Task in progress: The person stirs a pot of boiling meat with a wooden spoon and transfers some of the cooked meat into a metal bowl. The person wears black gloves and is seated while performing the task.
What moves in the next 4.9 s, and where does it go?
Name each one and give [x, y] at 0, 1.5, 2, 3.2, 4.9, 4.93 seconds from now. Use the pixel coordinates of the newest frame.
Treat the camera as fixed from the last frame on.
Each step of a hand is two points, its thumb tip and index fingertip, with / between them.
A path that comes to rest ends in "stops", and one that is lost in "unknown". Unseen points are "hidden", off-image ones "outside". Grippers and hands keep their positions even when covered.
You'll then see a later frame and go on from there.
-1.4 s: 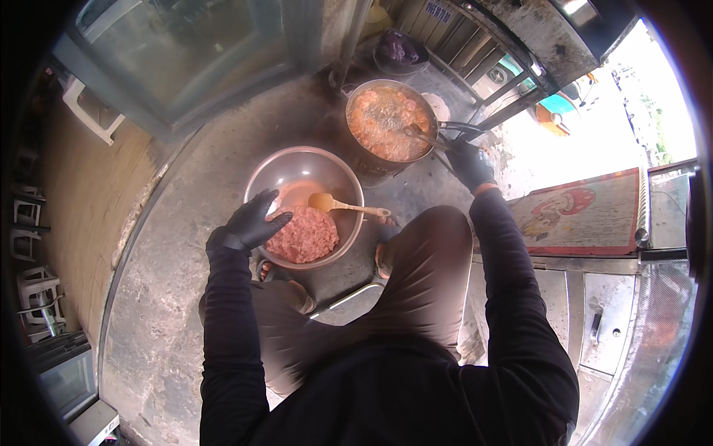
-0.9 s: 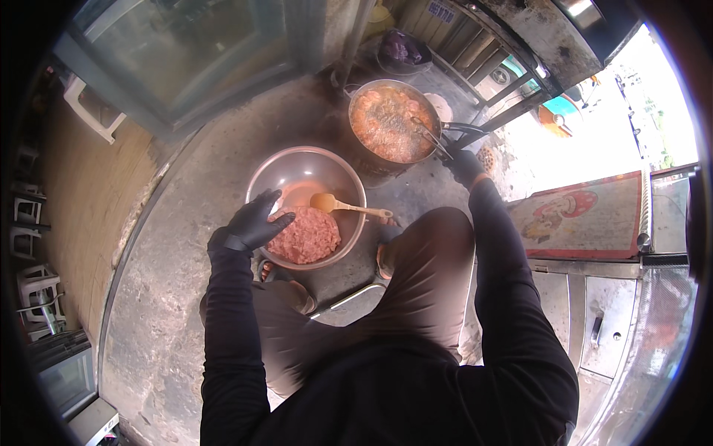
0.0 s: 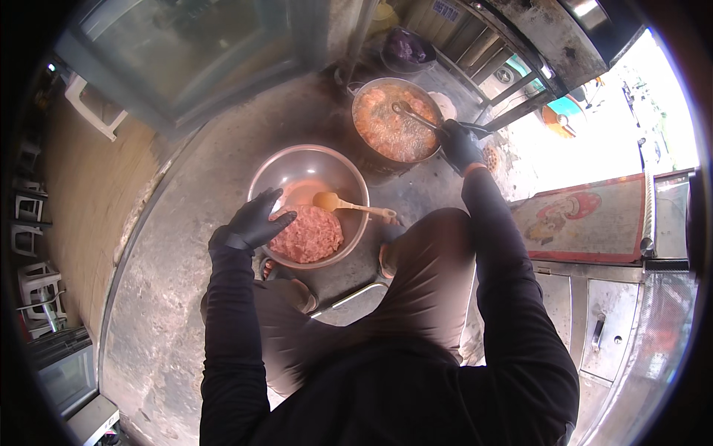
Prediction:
metal tongs: [417, 117] [411, 101] [414, 111] [419, 111] [441, 112] [440, 113]
right hand: [438, 131]/[443, 130] [423, 111]/[429, 106] [426, 120]/[432, 116] [430, 133]/[425, 129] [452, 121]/[458, 121] [450, 120]/[455, 121]

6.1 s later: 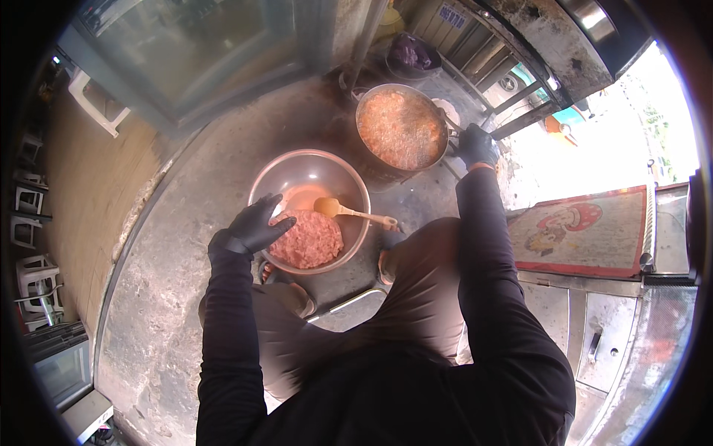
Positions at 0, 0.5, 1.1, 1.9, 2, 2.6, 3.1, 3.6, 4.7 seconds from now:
metal tongs: [448, 135] [441, 135] [425, 118] [447, 138] [446, 143] [425, 128] [441, 134] [443, 157] [439, 135]
right hand: [461, 133]/[467, 133] [454, 140]/[463, 139] [436, 126]/[445, 122] [460, 149]/[469, 148] [459, 154]/[467, 153] [435, 139]/[444, 134] [456, 146]/[463, 144] [453, 164]/[461, 160] [451, 147]/[458, 145]

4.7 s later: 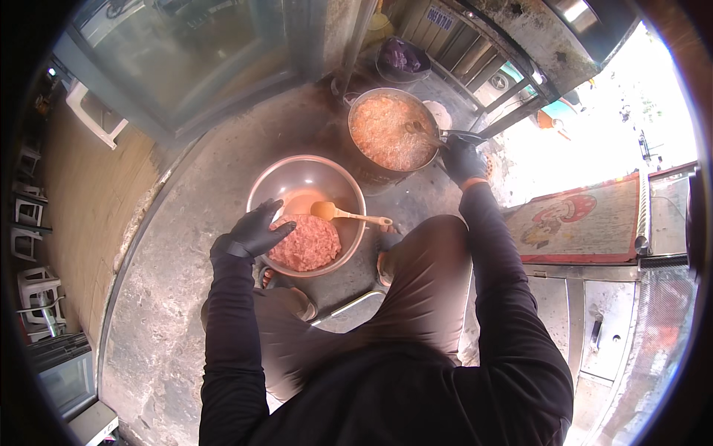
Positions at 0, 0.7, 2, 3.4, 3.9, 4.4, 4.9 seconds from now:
metal tongs: [430, 136] [434, 140] [448, 139] hidden hidden hidden hidden
left hand: [292, 226]/[279, 202] [281, 212]/[260, 181] [285, 210]/[261, 181] [239, 177]/[227, 165] [268, 228]/[261, 224] [265, 211]/[260, 208] [264, 198]/[246, 192]
right hand: [443, 146]/[449, 144] [454, 159]/[461, 154] [471, 145]/[477, 136] [327, 177]/[321, 168] [273, 232]/[275, 217] [296, 220]/[285, 211] [292, 212]/[287, 207]

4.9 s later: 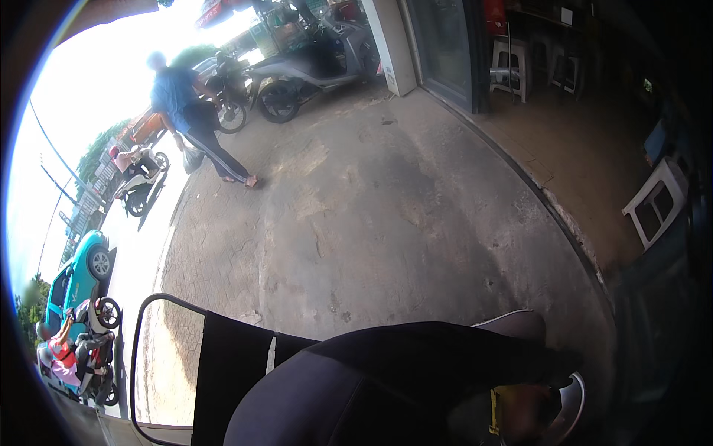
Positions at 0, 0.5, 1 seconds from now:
left hand: [570, 380]/[580, 365] [571, 379]/[562, 392] [576, 398]/[572, 414]
right hand: [543, 394]/[547, 391] [557, 414]/[565, 405] [554, 418]/[563, 412]

